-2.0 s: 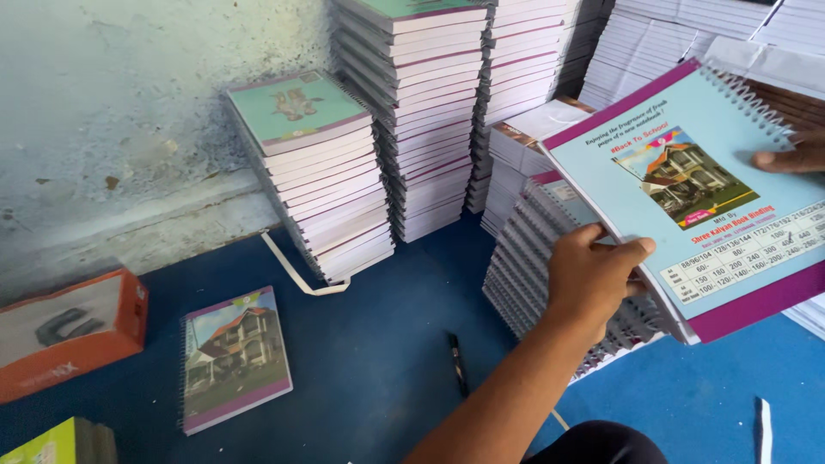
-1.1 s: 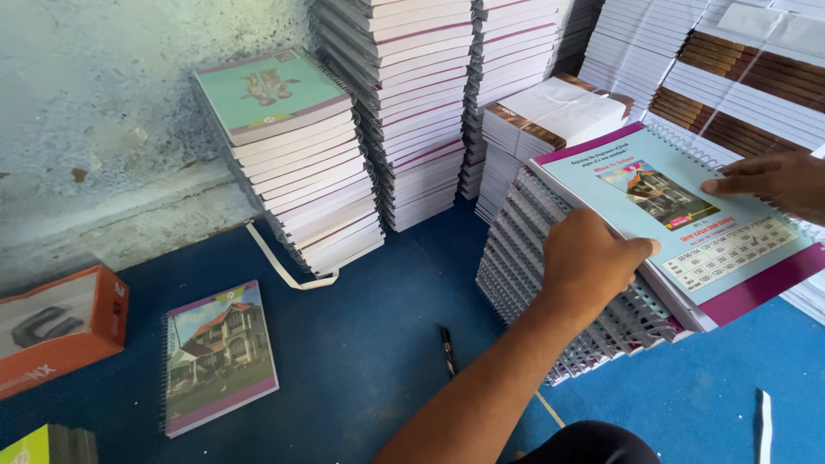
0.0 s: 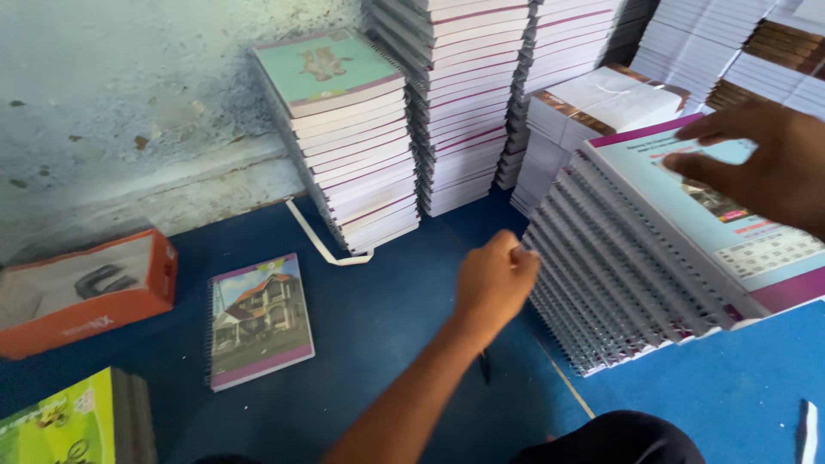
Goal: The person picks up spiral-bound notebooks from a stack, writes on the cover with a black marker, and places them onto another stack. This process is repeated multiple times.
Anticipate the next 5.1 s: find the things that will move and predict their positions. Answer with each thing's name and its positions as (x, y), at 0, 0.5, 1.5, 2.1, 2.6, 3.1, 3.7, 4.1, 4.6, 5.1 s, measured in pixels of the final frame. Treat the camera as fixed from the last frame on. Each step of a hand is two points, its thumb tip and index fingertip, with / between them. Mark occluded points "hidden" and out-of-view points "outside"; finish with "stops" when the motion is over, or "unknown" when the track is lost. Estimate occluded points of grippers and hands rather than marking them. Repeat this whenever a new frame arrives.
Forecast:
spiral notebook with house cover: (259, 320) (259, 320) (254, 314) (259, 320) (264, 318) (273, 321) (313, 329) (373, 317) (402, 273) (387, 325)
left hand: (532, 253)/(515, 260) (364, 287)/(348, 295) (223, 347)/(205, 345) (222, 356)/(209, 366) (234, 348)/(240, 353) (244, 345)/(246, 340) (256, 353)/(266, 339) (311, 355)/(315, 364) (345, 336)/(356, 332) (335, 320)/(357, 331)
right hand: (672, 170)/(690, 138) (473, 255)/(479, 238) (338, 354)/(345, 348) (294, 360)/(306, 340) (309, 337)/(325, 327) (315, 323)/(337, 328) (339, 309)/(345, 321) (369, 299)/(380, 298) (410, 298)/(420, 288) (358, 353)/(362, 339)

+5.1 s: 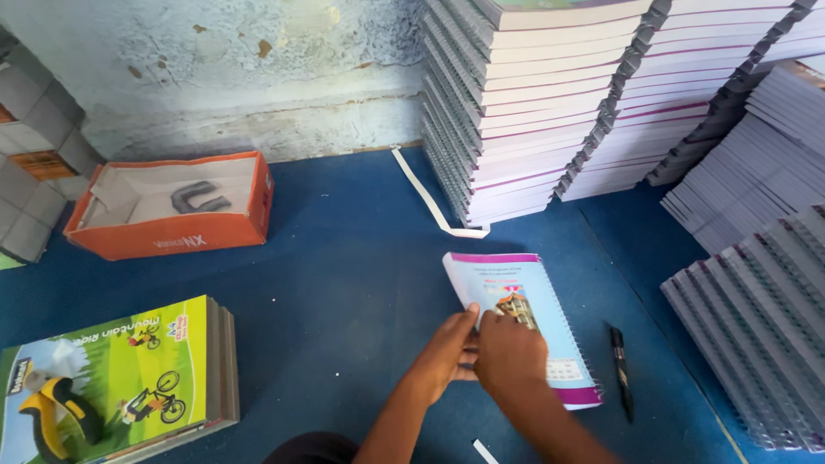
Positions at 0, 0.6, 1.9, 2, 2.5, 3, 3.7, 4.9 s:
spiral notebook with house cover: (522, 322) (504, 336) stops
black marker: (621, 371) (621, 371) (563, 379) (568, 378) (592, 381) (577, 383) (575, 381) (637, 331)
left hand: (473, 306)/(483, 320) (472, 347)/(463, 335) (464, 345)/(454, 329) stops
right hand: (485, 348)/(493, 333) (481, 367)/(498, 351) (550, 372)/(531, 364) (550, 371)/(536, 362) (558, 373)/(552, 374) (543, 377)/(541, 377) (542, 376)/(541, 376) (620, 352)/(641, 372)

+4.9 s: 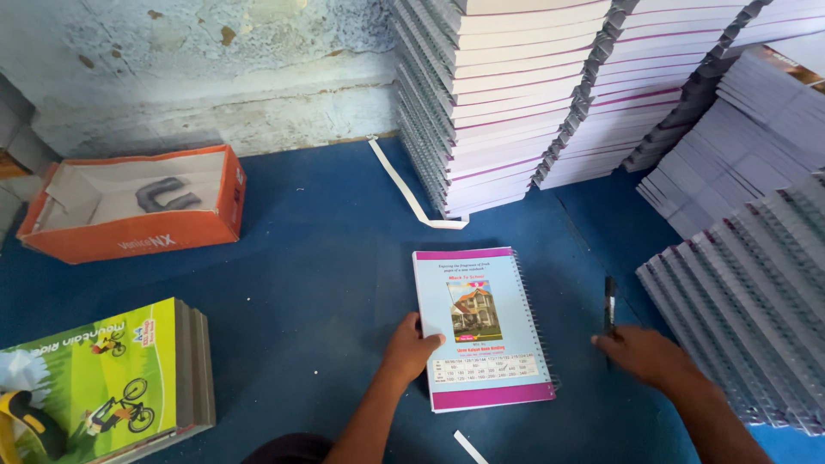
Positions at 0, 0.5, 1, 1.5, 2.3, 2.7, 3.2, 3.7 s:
spiral notebook with house cover: (478, 326) (477, 327) (477, 327) (482, 333) (496, 311) (536, 316) (595, 363) (809, 317)
left hand: (442, 338)/(431, 322) (439, 337)/(430, 320) (440, 336)/(428, 321) (439, 338)/(440, 324) (465, 302)/(478, 280) (521, 301)/(532, 273) (565, 316)/(594, 307) (531, 242)/(486, 224)
right hand: (595, 338)/(615, 357) (596, 348)/(621, 377) (528, 336)/(543, 323) (529, 327)/(532, 334) (549, 341)/(548, 324) (615, 314)/(645, 266) (635, 362)/(614, 313) outside

